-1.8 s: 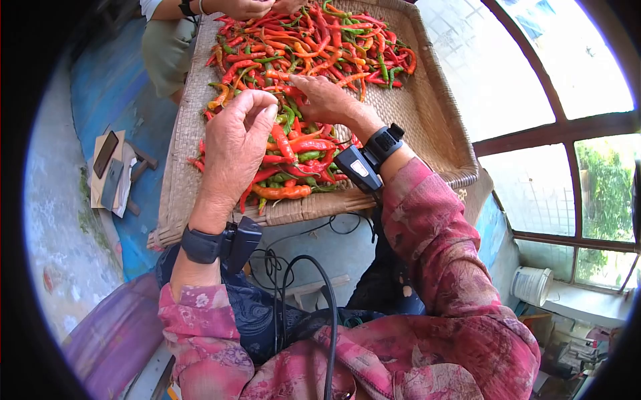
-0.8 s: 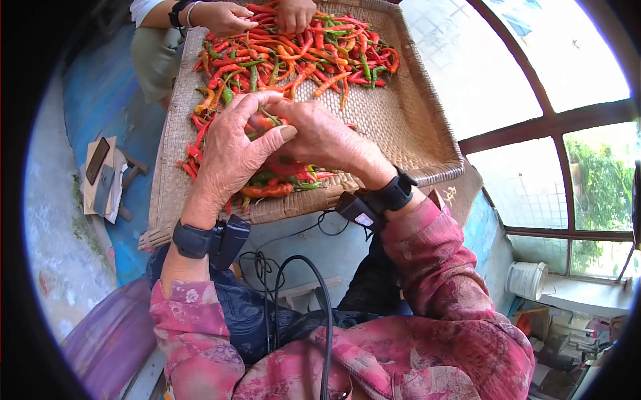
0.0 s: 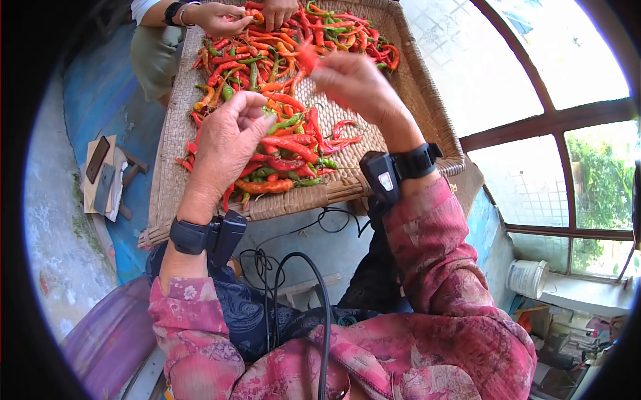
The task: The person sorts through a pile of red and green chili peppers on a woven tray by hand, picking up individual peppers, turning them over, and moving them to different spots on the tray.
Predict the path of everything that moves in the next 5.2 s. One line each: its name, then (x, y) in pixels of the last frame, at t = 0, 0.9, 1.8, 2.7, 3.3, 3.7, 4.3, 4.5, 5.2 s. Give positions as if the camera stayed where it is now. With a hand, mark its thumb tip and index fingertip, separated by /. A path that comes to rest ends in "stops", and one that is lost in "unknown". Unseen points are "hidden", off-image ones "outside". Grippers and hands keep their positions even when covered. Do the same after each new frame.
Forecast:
slender red chili pepper: (286, 100) (283, 82) (321, 34) (307, 34) (307, 34) hidden hidden hidden hidden
tapered red chili pepper: (314, 122) (314, 122) (314, 122) (314, 85) hidden hidden hidden hidden hidden
long orange-red chili pepper: hidden hidden hidden hidden hidden (297, 141) (314, 128) (323, 90) (306, 41)
left hand: (269, 118)/(263, 106) (281, 145)/(282, 133) (279, 147)/(279, 135) (280, 145)/(280, 134) (279, 149)/(278, 136) (284, 146)/(279, 136) stops
right hand: (313, 74)/(312, 75) (308, 84)/(304, 78) (359, 36)/(353, 34) (325, 102)/(331, 96) (332, 50)/(323, 54) (298, 157)/(297, 132) (340, 119)/(339, 118) (349, 86)/(350, 89) (312, 87)/(311, 67)

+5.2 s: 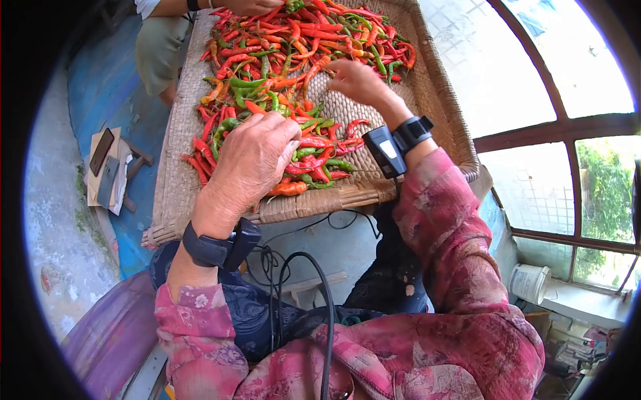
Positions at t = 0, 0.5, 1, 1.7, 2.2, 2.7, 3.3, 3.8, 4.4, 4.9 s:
thick bright red chili pepper: hidden hidden hidden hidden (322, 90) (339, 56) (316, 100) (353, 29) hidden hidden
orange chili pepper: (349, 78) (349, 78) (349, 78) (354, 110) (357, 124) (338, 111) (291, 131) (298, 133) (307, 136) (311, 136)
left hand: (293, 143)/(291, 136) (294, 147)/(293, 137) (292, 145)/(292, 136) (292, 146)/(292, 135) (295, 144)/(293, 135) (300, 143)/(293, 132) (298, 134)/(296, 121) unknown
right hand: (326, 83)/(326, 62) (308, 95)/(308, 91) (361, 65)/(359, 69) (329, 89)/(315, 72) (337, 98)/(340, 91) (335, 74)/(345, 72) (292, 116)/(299, 107) (373, 45)/(377, 32) (357, 153)/(357, 140) (367, 132)/(368, 127)

